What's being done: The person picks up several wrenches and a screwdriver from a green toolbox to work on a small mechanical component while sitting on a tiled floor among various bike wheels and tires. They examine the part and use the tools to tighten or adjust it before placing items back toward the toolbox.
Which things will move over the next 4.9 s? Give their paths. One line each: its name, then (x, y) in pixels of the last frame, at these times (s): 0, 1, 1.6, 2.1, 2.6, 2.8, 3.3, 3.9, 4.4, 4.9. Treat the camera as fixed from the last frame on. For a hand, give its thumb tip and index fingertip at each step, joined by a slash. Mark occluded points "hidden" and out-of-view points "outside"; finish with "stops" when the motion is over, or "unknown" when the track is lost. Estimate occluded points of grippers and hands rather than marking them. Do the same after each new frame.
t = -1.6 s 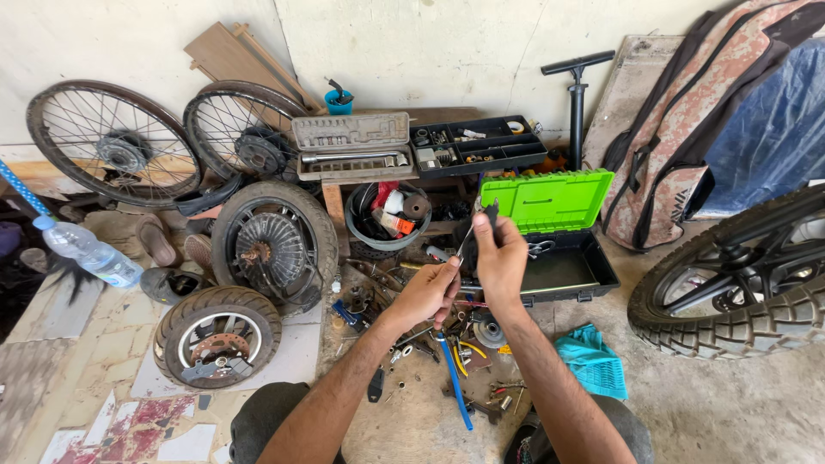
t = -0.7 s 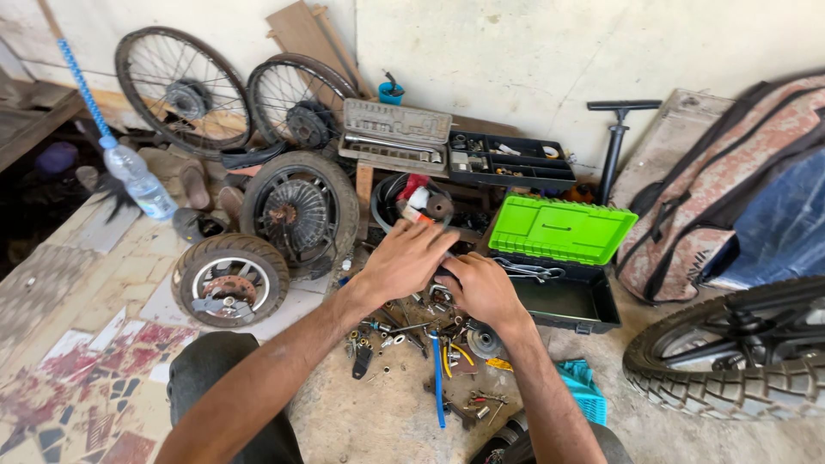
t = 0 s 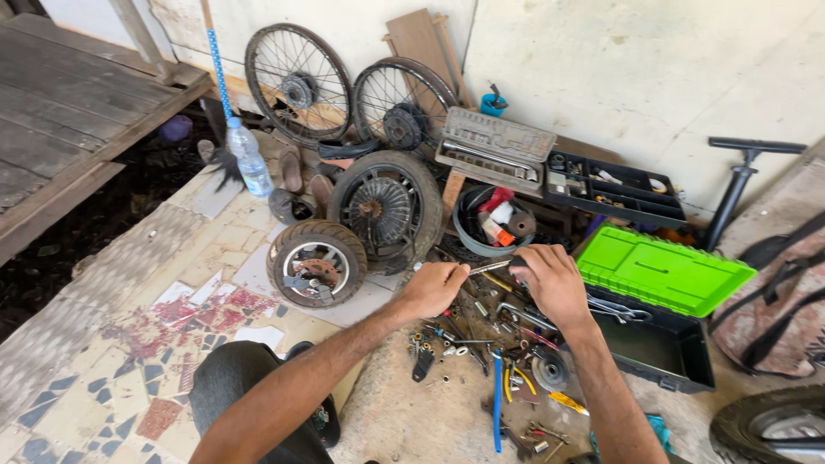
silver combination wrench: (482, 269) (427, 220) (400, 202) (369, 202) (358, 211) (348, 220) (355, 212) (358, 206) (382, 195) (387, 198)
black cleaning rag: (522, 268) (447, 189) (443, 199) (417, 183) (403, 201) (367, 213) (378, 208) (411, 200) (430, 197) (441, 195)
left hand: (467, 267)/(454, 287) (423, 228)/(416, 243) (396, 211)/(381, 227) (352, 212)/(335, 220) (341, 216)/(323, 227) (356, 221)/(340, 231) (351, 201)/(336, 215) (340, 190)/(327, 211) (366, 201)/(351, 214) (363, 202)/(349, 216)
right hand: (514, 271)/(519, 254) (463, 174)/(447, 185) (432, 169)/(429, 192) (403, 190)/(406, 191) (382, 205)/(390, 210) (345, 204)/(354, 212) (370, 187)/(380, 197) (409, 170)/(404, 188) (432, 159)/(424, 170) (432, 173)/(431, 170)

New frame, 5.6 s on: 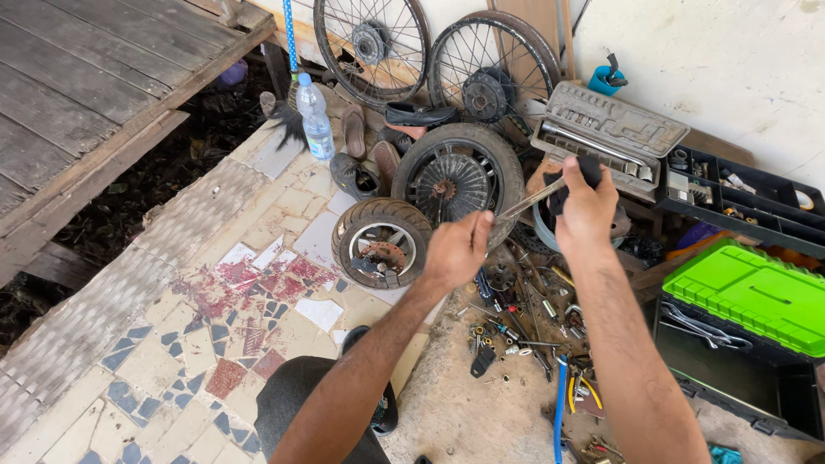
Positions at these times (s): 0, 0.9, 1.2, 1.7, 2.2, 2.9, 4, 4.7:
silver combination wrench: (516, 209) (525, 202) (545, 209) (507, 223) (517, 222) (539, 231) (545, 228) (539, 225)
black cleaning rag: (576, 180) (515, 205) (539, 215) (530, 270) (563, 273) (613, 256) (609, 250) (597, 248)
left hand: (490, 216)/(485, 238) (520, 246)/(509, 235) (517, 217)/(506, 229) (488, 185)/(503, 201) (490, 187)/(507, 195) (494, 201)/(509, 215) (501, 204)/(514, 212) (495, 219)/(510, 221)
right hand: (571, 162)/(577, 166) (522, 195)/(511, 190) (549, 191)/(541, 184) (523, 264)/(519, 265) (552, 276)/(552, 264) (594, 262)/(596, 253) (589, 251)/(601, 233) (616, 226)/(598, 233)

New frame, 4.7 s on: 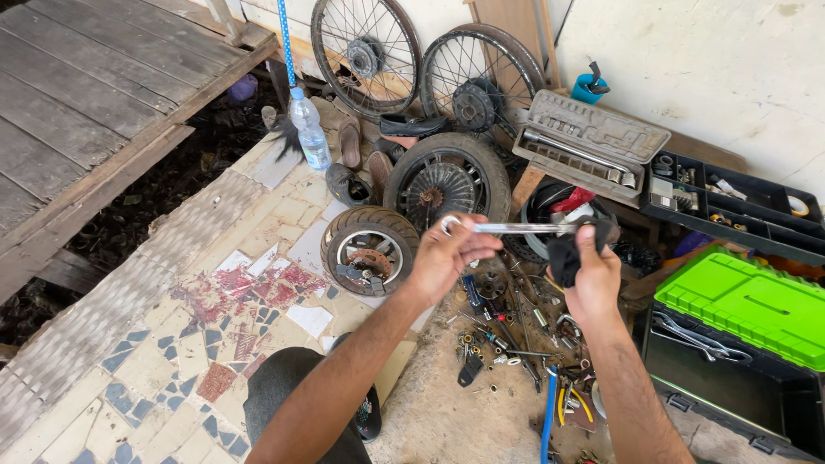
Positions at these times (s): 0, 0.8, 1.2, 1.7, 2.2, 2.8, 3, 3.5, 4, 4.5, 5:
silver combination wrench: (509, 228) (486, 260) (450, 235) (430, 233) (427, 219) (439, 221) (446, 224) (464, 223) (462, 229) (469, 231) (491, 224)
black cleaning rag: (571, 253) (515, 259) (474, 275) (478, 277) (516, 254) (493, 265) (498, 269) (523, 250) (524, 250) (520, 251) (536, 238)
left hand: (467, 222)/(482, 224) (495, 258)/(492, 248) (456, 224)/(471, 235) (421, 208)/(441, 217) (404, 203)/(420, 213) (428, 204)/(441, 217) (434, 204)/(448, 218) (453, 213)/(468, 220) (455, 222)/(471, 221) (462, 228)/(477, 225) (450, 215)/(469, 232)
right hand: (589, 231)/(572, 237) (510, 244)/(503, 257) (458, 278)/(457, 285) (467, 276)/(469, 290) (499, 247)/(501, 244) (492, 259)/(486, 245) (500, 264)/(492, 248) (534, 235)/(528, 221) (527, 245)/(523, 230) (537, 234)/(530, 221) (539, 234)/(541, 221)

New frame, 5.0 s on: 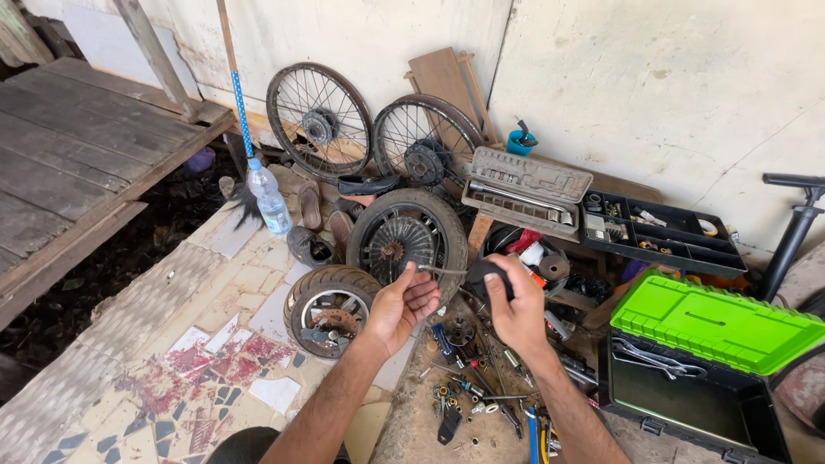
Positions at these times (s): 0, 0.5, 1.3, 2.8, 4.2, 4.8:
silver combination wrench: (445, 271) (436, 278) (424, 259) (481, 284) (596, 338) (622, 366)
black cleaning rag: (486, 280) (472, 294) (460, 307) (521, 346) (637, 333) (670, 405)
left hand: (407, 265)/(427, 280) (420, 270)/(428, 279) (425, 258)/(431, 265) (478, 276)/(484, 283) (560, 380)/(572, 391) (588, 360)/(572, 361)
right hand: (488, 276)/(488, 264) (471, 289)/(467, 274) (457, 308)/(456, 297) (517, 322)/(511, 313) (648, 313)/(631, 312) (676, 373)/(667, 382)

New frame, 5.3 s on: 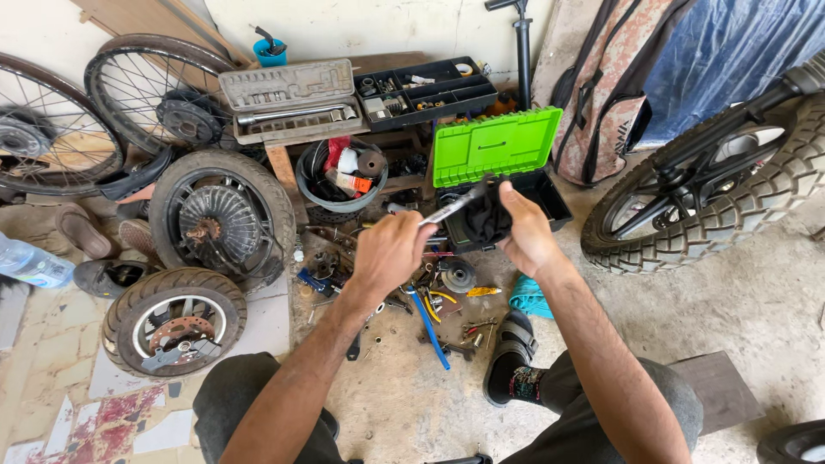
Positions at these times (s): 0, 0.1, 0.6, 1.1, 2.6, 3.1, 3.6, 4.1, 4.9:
silver combination wrench: (445, 211) (464, 213) (485, 209) (509, 179) (487, 185) (470, 189) (484, 184) (496, 160) (437, 188)
black cleaning rag: (486, 215) (498, 212) (525, 191) (526, 186) (530, 155) (513, 174) (493, 155) (487, 159) (461, 222)
left hand: (434, 226)/(415, 230) (450, 233)/(431, 236) (471, 228)/(454, 232) (501, 201)/(491, 210) (478, 203)/(464, 212) (452, 204)/(441, 217) (465, 197)/(457, 225) (446, 175)/(445, 170) (414, 163)/(431, 163)
right hand: (507, 185)/(482, 189) (513, 184)/(492, 183) (526, 158)/(531, 180) (546, 172)/(532, 172) (527, 133)/(522, 155) (505, 151)/(508, 170) (518, 130)/(494, 139) (482, 142)/(479, 168) (445, 205)/(460, 217)

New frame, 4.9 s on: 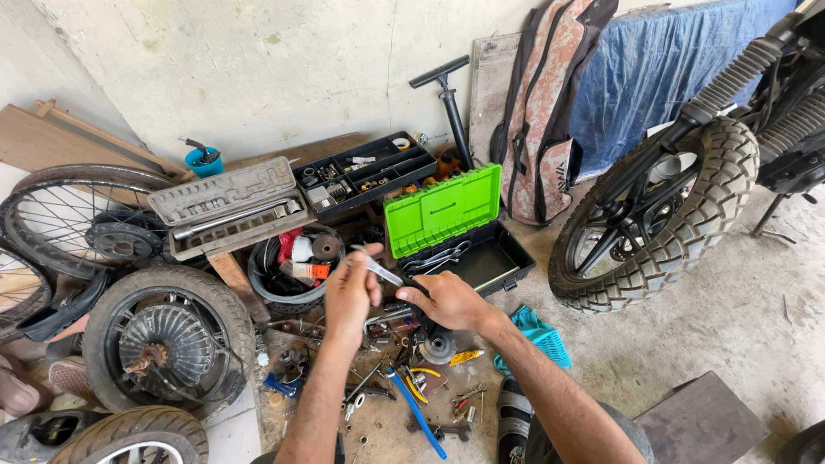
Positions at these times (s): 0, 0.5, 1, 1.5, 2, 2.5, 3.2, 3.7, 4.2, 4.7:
silver combination wrench: (389, 276) (398, 269) (404, 276) (393, 274) (375, 258) (392, 270) (395, 266) (397, 271) (411, 274) (395, 256)
black cleaning rag: (420, 307) (442, 265) (445, 263) (445, 251) (435, 248) (438, 266) (439, 258) (446, 259) (445, 274) (447, 244)
left hand: (362, 256)/(381, 251) (356, 257)/(372, 243) (400, 270)/(414, 276) (382, 268)/(398, 273) (359, 254)/(378, 256) (387, 270)/(396, 271) (399, 271)/(408, 263) (398, 276)/(407, 271) (413, 291)/(425, 281) (375, 260)/(396, 259)
right hand: (399, 294)/(418, 300) (437, 237)/(445, 266) (450, 231)/(446, 261) (469, 215)/(438, 234) (452, 237)/(432, 235) (437, 259)/(430, 246) (448, 237)/(435, 239) (445, 247)/(446, 240) (451, 245)/(435, 251) (451, 232)/(448, 226)

